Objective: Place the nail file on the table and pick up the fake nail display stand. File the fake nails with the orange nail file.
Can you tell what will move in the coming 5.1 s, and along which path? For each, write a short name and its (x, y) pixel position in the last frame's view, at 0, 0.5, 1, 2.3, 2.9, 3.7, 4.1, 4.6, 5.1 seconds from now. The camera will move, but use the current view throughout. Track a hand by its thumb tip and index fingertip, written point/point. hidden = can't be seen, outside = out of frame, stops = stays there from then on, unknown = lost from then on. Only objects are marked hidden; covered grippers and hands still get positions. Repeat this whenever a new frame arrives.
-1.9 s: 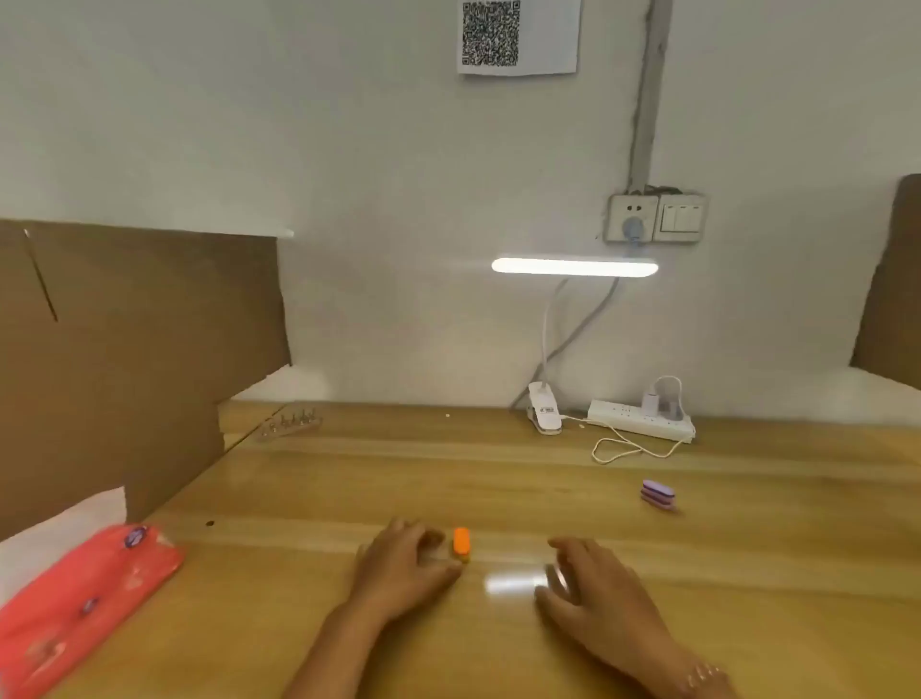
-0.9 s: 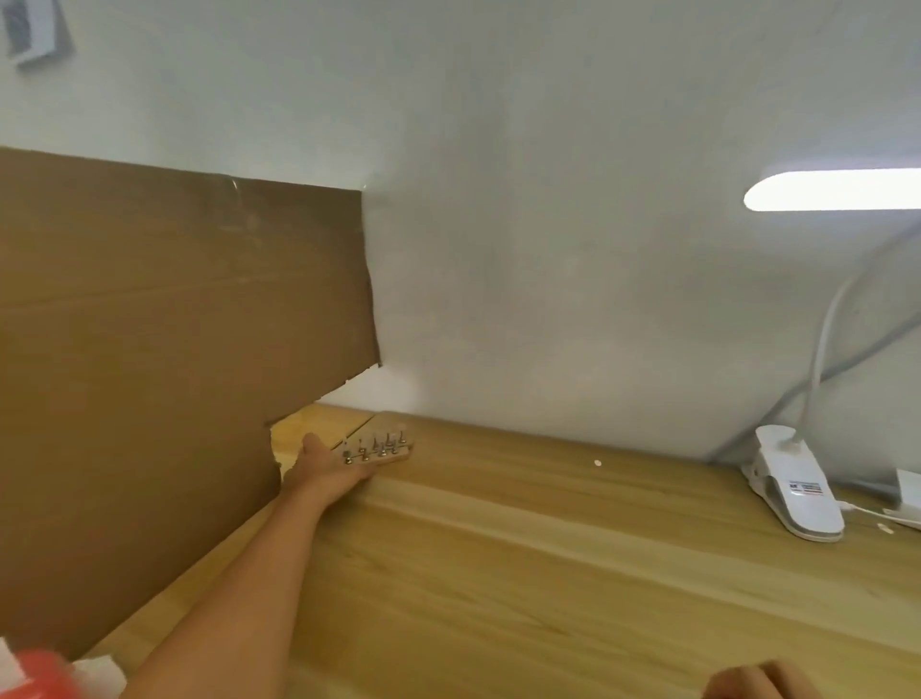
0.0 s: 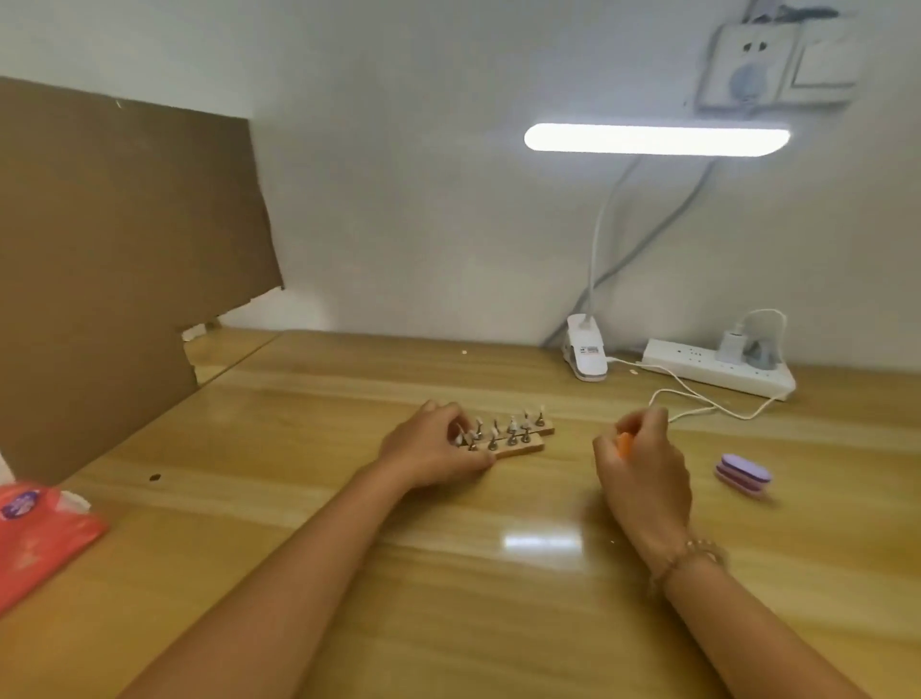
wooden fake nail display stand: (504, 437) (596, 453) (600, 450) (602, 443) stops
orange and yellow nail file: (625, 444) (715, 447) (805, 450) (658, 472) (636, 459) (625, 488) (651, 457) (648, 468) (620, 466)
fake nail on metal holder: hidden (536, 450) (550, 451) (608, 470) (607, 467) (608, 468) (609, 468) (616, 476) (599, 461)
left hand: (497, 459)/(473, 435) (585, 469)/(554, 435) (553, 465)/(545, 442) (602, 472)/(615, 481) (598, 472)/(610, 488) (610, 484)/(614, 493) (604, 473)/(611, 487) (612, 479)/(623, 488) (597, 467)/(611, 479)
right hand: (602, 429)/(618, 428) (719, 468)/(755, 479) (765, 449)/(807, 445) (648, 478)/(638, 454) (626, 476)/(633, 447) (605, 511)/(631, 472) (652, 453)/(636, 447) (646, 456)/(631, 469) (623, 493)/(614, 455)

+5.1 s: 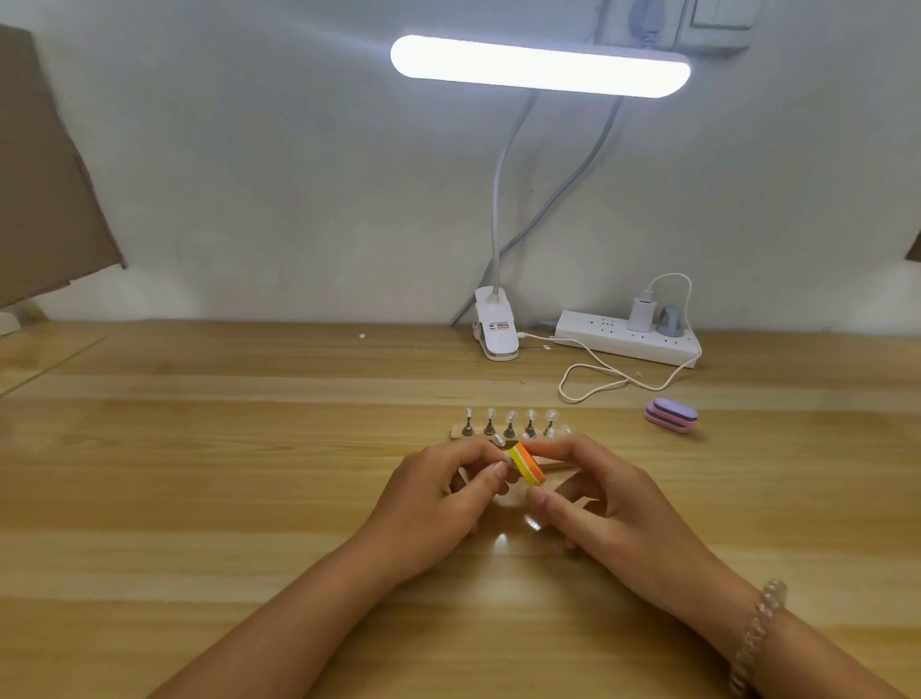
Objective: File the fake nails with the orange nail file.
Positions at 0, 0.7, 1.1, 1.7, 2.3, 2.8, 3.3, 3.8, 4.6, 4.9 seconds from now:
orange and yellow nail file: (527, 464) (526, 480) (543, 458) (559, 468) (534, 464) (531, 467) (536, 458) (520, 472) (534, 470) (540, 469)
fake nail on metal holder: (505, 458) (511, 466) (517, 465) (535, 491) (511, 467) (515, 457) (518, 462) (521, 467) (526, 474) (518, 471)
left hand: (503, 466)/(518, 479) (508, 473)/(516, 487) (509, 470)/(522, 486) (532, 500)/(530, 500) (506, 477)/(513, 487) (515, 482)/(518, 486) (514, 470)/(516, 482) (507, 471)/(512, 488) (525, 482)/(533, 491) (519, 480)/(529, 493)
right hand: (531, 496)/(519, 452) (519, 512)/(527, 450) (559, 459)/(543, 441) (549, 466)/(541, 467) (551, 470)/(519, 413) (522, 493)/(525, 441) (537, 479)/(544, 445) (509, 498)/(528, 473) (551, 448)/(551, 450) (529, 475)/(526, 450)

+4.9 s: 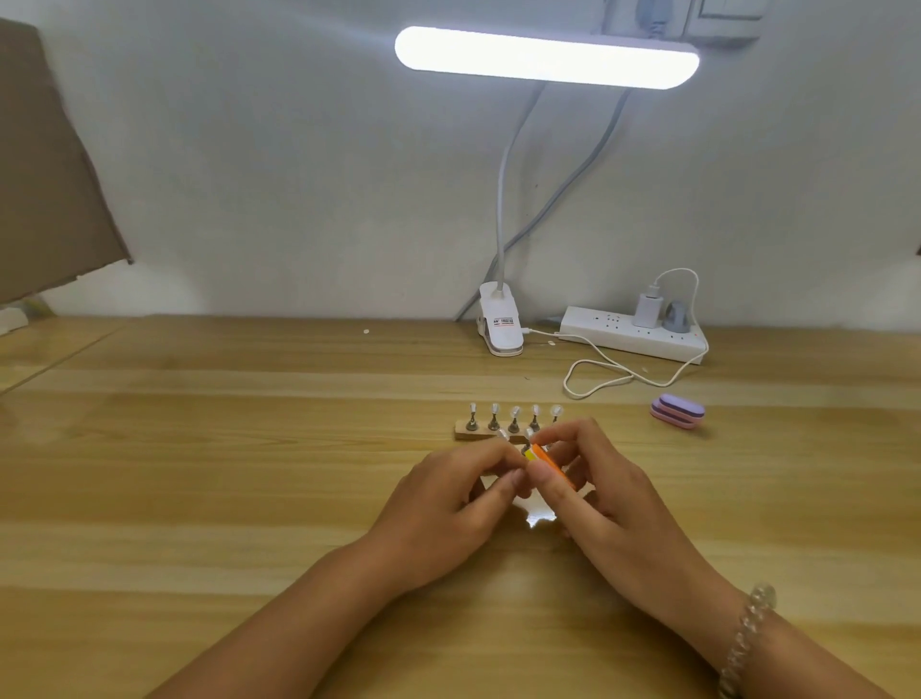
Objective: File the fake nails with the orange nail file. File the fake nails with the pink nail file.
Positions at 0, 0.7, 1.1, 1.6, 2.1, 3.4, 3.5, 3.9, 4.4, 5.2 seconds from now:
orange and yellow nail file: (545, 463) (667, 448) stops
pink and purple nail file: (681, 406) (677, 406) (667, 390) (538, 460) (535, 459) (568, 422) (547, 448) (531, 472) (525, 479) (530, 481)
left hand: (524, 475)/(533, 487) (509, 464)/(523, 478) (501, 460)/(511, 467) (505, 460)/(516, 465) (523, 478)/(533, 480) (526, 470)/(534, 483) (520, 467)/(533, 479) (512, 470)/(518, 485) (511, 471)/(513, 496) (515, 480)/(519, 505)
right hand: (534, 469)/(530, 444) (682, 428)/(680, 405) (652, 392)/(644, 381) (528, 489)/(526, 441) (526, 481)/(524, 446) (567, 443)/(553, 410) (545, 477)/(539, 428) (516, 493)/(536, 457) (510, 505)/(531, 465) (510, 505)/(535, 467)

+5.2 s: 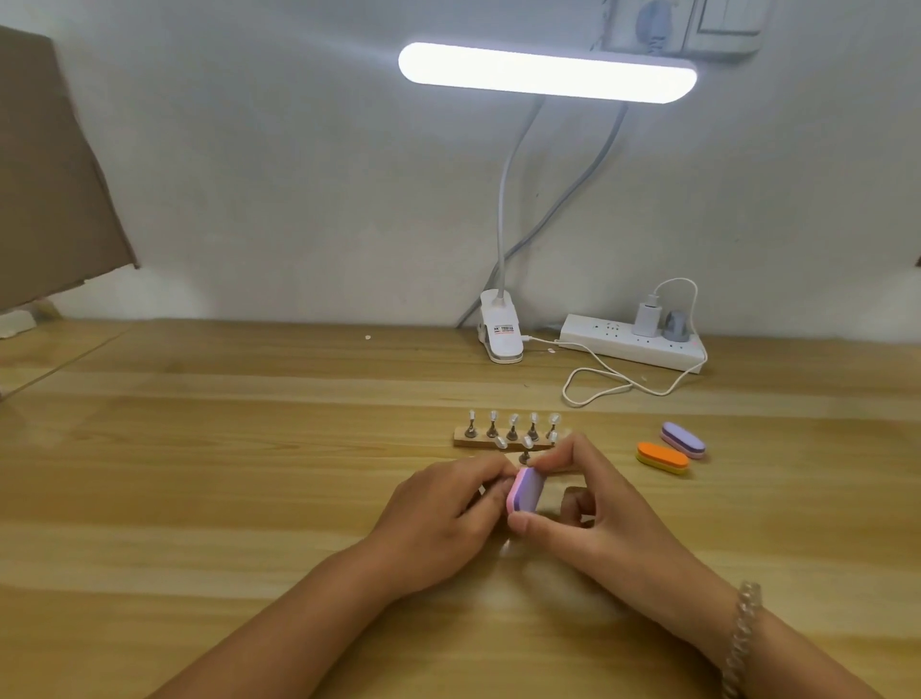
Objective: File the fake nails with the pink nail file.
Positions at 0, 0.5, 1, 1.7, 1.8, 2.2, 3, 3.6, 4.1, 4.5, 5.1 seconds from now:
pink and purple nail file: (525, 490) (525, 484) (527, 491) (546, 459) (558, 448) (539, 467) (535, 478) (531, 480) (535, 465) (546, 468) (534, 485)
left hand: (512, 488)/(516, 513) (513, 482)/(529, 492) (516, 487)/(528, 501) (519, 483)/(525, 500) (520, 484)/(528, 495) (522, 487)/(524, 497) (518, 489)/(530, 497) (515, 486)/(528, 498) stops
right hand: (506, 513)/(532, 475) (509, 505)/(533, 468) (509, 519)/(534, 476) (525, 477)/(549, 447) (541, 456)/(558, 442) (520, 478)/(542, 460) (512, 497)/(539, 466) (515, 502)/(535, 470) (525, 482)/(530, 448) (533, 483)/(534, 451) (518, 507)/(527, 474)

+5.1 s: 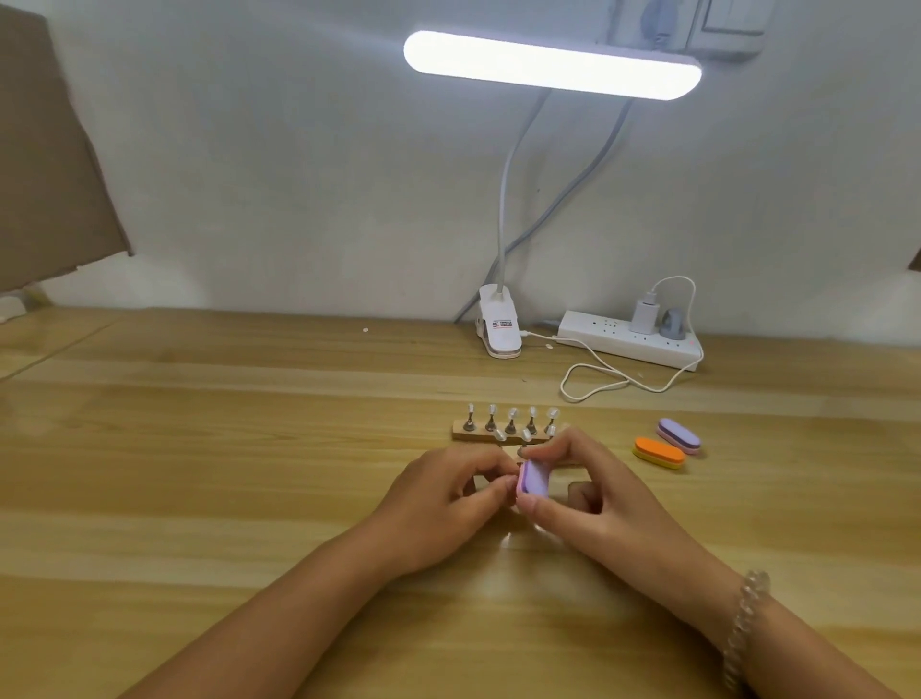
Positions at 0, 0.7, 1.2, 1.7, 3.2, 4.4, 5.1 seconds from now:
pink and purple nail file: (534, 478) (534, 473) (526, 481) (536, 462) (562, 447) (539, 455) (554, 450)
left hand: (516, 483)/(525, 498) (518, 476)/(533, 486) (512, 472)/(519, 487) (511, 471)/(518, 489) (507, 462)/(525, 483) (518, 472)/(527, 497) (519, 471)/(531, 494)
right hand: (517, 500)/(527, 467) (518, 493)/(530, 458) (506, 508)/(530, 467) (517, 482)/(541, 447) (571, 428)/(545, 465) (522, 480)/(543, 438) (529, 463)/(562, 439)

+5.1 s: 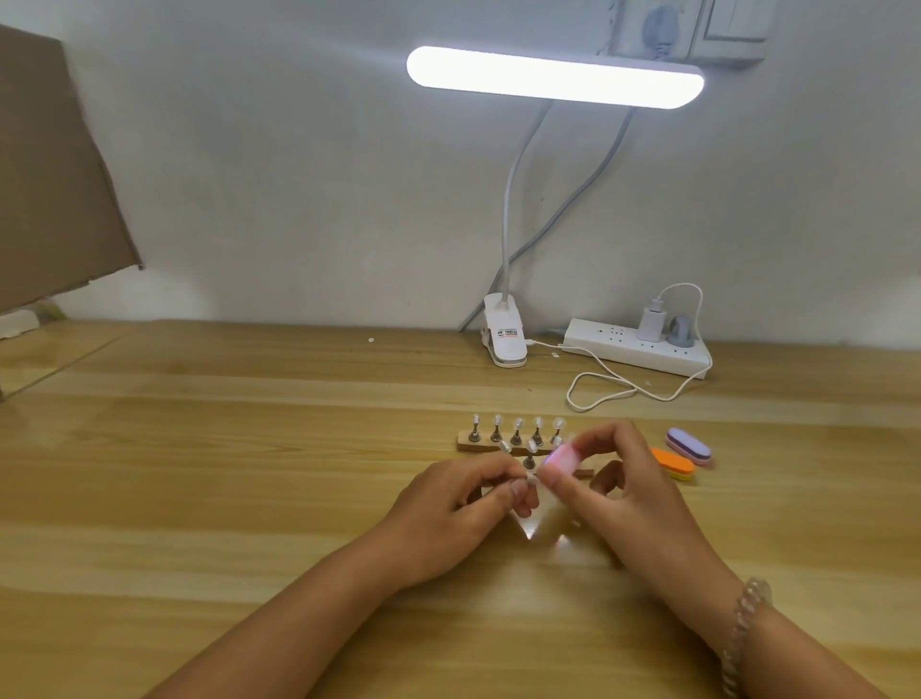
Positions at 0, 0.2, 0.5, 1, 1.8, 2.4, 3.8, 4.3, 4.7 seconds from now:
pink and purple nail file: (560, 461) (556, 466) (533, 488) (547, 471) (540, 482) (553, 471) (545, 472) (535, 493) (533, 495)
left hand: (524, 483)/(537, 506) (518, 479)/(531, 501) (519, 486)/(535, 506) (521, 483)/(533, 504) (522, 482)/(530, 506) (522, 486)/(540, 503) (519, 485)/(534, 490) (524, 502)/(543, 500) (522, 497)/(543, 494)
right hand: (535, 475)/(568, 450) (536, 485)/(565, 455) (511, 516)/(544, 468) (520, 489)/(557, 454) (517, 512)/(554, 470) (534, 493)/(570, 464) (522, 495)/(555, 464) (510, 517)/(534, 481) (512, 522)/(536, 478)

